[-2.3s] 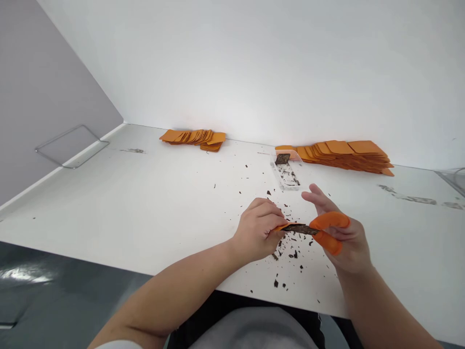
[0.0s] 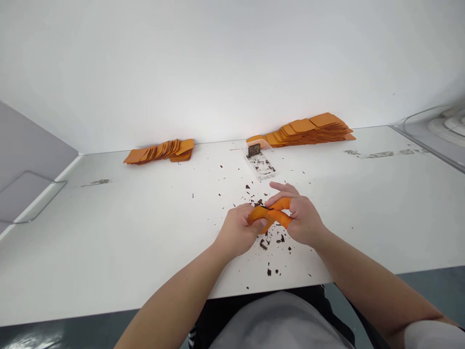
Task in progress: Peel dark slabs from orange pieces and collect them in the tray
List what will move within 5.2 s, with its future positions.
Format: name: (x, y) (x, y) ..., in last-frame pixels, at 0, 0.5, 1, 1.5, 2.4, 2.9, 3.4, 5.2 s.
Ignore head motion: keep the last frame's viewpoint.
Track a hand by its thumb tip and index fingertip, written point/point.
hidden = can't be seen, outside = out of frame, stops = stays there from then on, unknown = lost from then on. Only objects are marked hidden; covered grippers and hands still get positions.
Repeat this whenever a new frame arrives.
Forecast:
orange paper pouch: (261, 217) (262, 219) (263, 218) (264, 216) (264, 216) (262, 208) (267, 203) (326, 117)
left hand: (261, 220)/(263, 225) (263, 222)/(260, 226) (264, 223)/(263, 226) (264, 222)/(261, 227) (264, 223)/(260, 229) (260, 212)/(254, 222) (257, 209)/(254, 220) (244, 202)/(245, 215)
right hand: (271, 209)/(269, 216) (273, 208)/(271, 216) (273, 207)/(268, 210) (271, 209)/(267, 216) (269, 212)/(269, 219) (267, 205)/(262, 199) (267, 204)/(256, 205) (322, 119)/(331, 116)

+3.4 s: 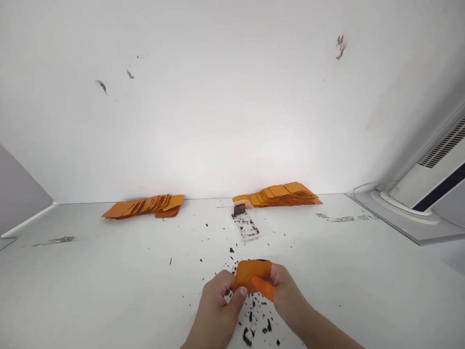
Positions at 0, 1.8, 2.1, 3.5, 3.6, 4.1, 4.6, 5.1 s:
orange paper pouch: (251, 274) (298, 186) hidden hidden hidden hidden hidden hidden
orange paper pouch: hidden hidden hidden hidden hidden (178, 202) (178, 203) (245, 274)
left hand: (241, 283)/(239, 298) (228, 273)/(228, 290) (229, 273)/(228, 290) (181, 207)/(181, 203) (181, 208)/(183, 208) (179, 210)/(180, 214) (177, 204)/(183, 203) (238, 261)/(239, 265)
right hand: (250, 278)/(241, 277) (295, 187)/(301, 185) (297, 185)/(306, 185) (305, 245)/(304, 242) (303, 245)/(302, 243) (297, 249)/(297, 247) (295, 244)/(294, 242) (253, 278)/(248, 274)

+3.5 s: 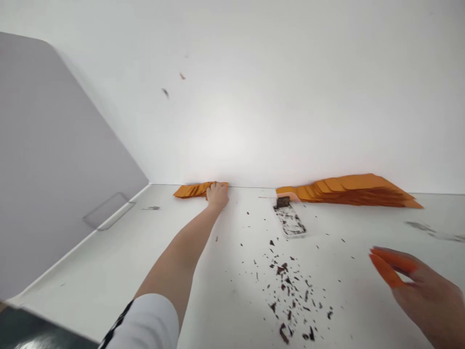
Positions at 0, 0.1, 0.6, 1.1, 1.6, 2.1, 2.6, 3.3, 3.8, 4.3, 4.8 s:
orange paper pouch: hidden hidden (225, 188) (223, 189) (286, 271) (289, 276) (279, 278) (287, 287) (284, 285) (287, 288) (287, 289)
left hand: (226, 192)/(227, 189) (227, 193)/(228, 193) (225, 194)/(226, 198) (223, 190)/(228, 189) (278, 257)/(280, 260) (290, 273)/(292, 281) (284, 281)/(272, 289) (285, 289)/(279, 300) (284, 289)/(264, 299) (285, 295)/(266, 302) (285, 297)/(264, 301)
right hand: (378, 260)/(378, 256) (375, 260)/(373, 257) (364, 262)/(364, 258) (360, 255)/(360, 252) (295, 277)/(291, 271) (299, 280)/(295, 283) (293, 288)/(288, 280) (316, 246)/(318, 236) (289, 205)/(291, 199) (286, 208)/(291, 206) (288, 210)/(289, 204)

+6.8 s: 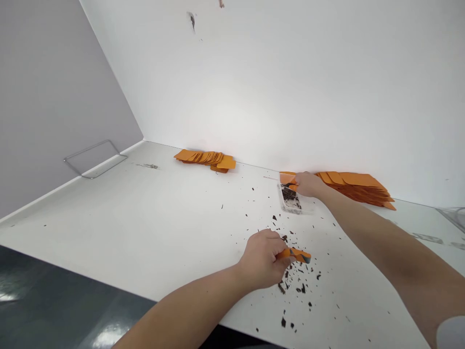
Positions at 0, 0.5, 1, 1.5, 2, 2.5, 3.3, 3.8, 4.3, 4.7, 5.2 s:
orange paper pouch: (295, 255) (289, 242) (292, 242) (293, 247) (292, 250) (288, 253) (291, 249) (286, 248) (286, 251) (294, 256) (295, 256)
dark brown slab: (290, 185) (317, 211) (325, 266) (318, 255) (306, 253) (300, 253) (297, 245) (288, 246) (293, 251) hidden hidden
left hand: (290, 259)/(274, 262) (286, 244)/(274, 254) (287, 247)/(289, 250) (295, 251)/(287, 258) (290, 252)/(283, 260) (296, 260)/(279, 265) (295, 255)/(288, 266) (292, 254)/(292, 264) (291, 256)/(293, 263) (295, 260)/(290, 268) (289, 257)/(289, 268)
right hand: (290, 187)/(296, 188) (319, 215)/(312, 208) (320, 267)/(323, 259) (324, 259)/(318, 247) (310, 257)/(304, 246) (304, 257)/(296, 247) (306, 256)/(312, 232) (297, 261)/(295, 245) (301, 254)/(292, 249) (307, 252)/(303, 255) (305, 253)/(297, 255)

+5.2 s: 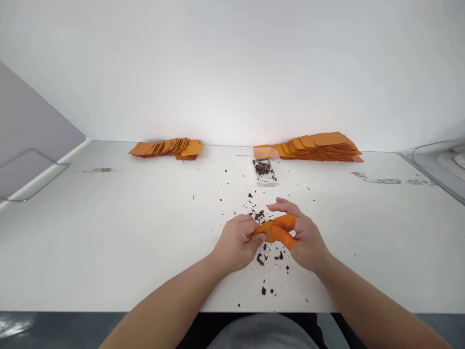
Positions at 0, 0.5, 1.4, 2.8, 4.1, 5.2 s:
orange paper pouch: (267, 231) (271, 234) (268, 223) hidden (325, 137) hidden
left hand: (261, 233)/(262, 244) (263, 240)/(260, 249) (262, 226)/(257, 239) (247, 215)/(248, 226) (247, 215)/(249, 225) (196, 150)/(195, 152)
right hand: (276, 226)/(269, 229) (281, 225)/(275, 235) (264, 227)/(264, 229) unknown

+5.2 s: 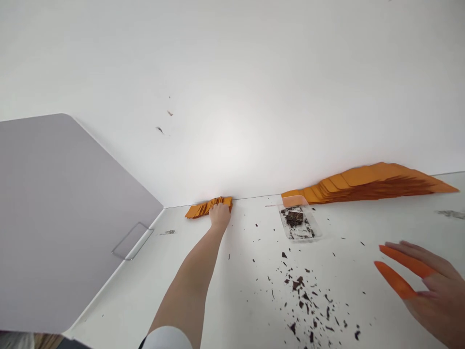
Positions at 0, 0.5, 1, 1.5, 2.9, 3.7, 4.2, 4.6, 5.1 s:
orange paper pouch: (227, 203) (282, 261) (298, 305) (297, 304) (293, 312) (301, 316) (302, 318) (303, 317) (296, 310)
dark brown slab: (294, 218) (294, 218) (294, 218) (294, 218) (294, 218) (294, 214) (297, 216) (299, 202) (315, 333)
left hand: (231, 207)/(230, 209) (269, 256)/(268, 265) (284, 291)/(289, 282) (294, 306)/(305, 309) (302, 321)/(294, 327) (306, 326)/(291, 330) (307, 329)/(292, 334) (309, 328)/(294, 333) (301, 318)/(295, 323)
right hand: (385, 265)/(383, 251) (331, 277)/(328, 260) (298, 313)/(297, 316) (301, 314)/(303, 321) (322, 292)/(320, 278) (296, 218)/(297, 209) (298, 214)/(302, 210) (303, 207)/(309, 209) (325, 340)/(312, 330)

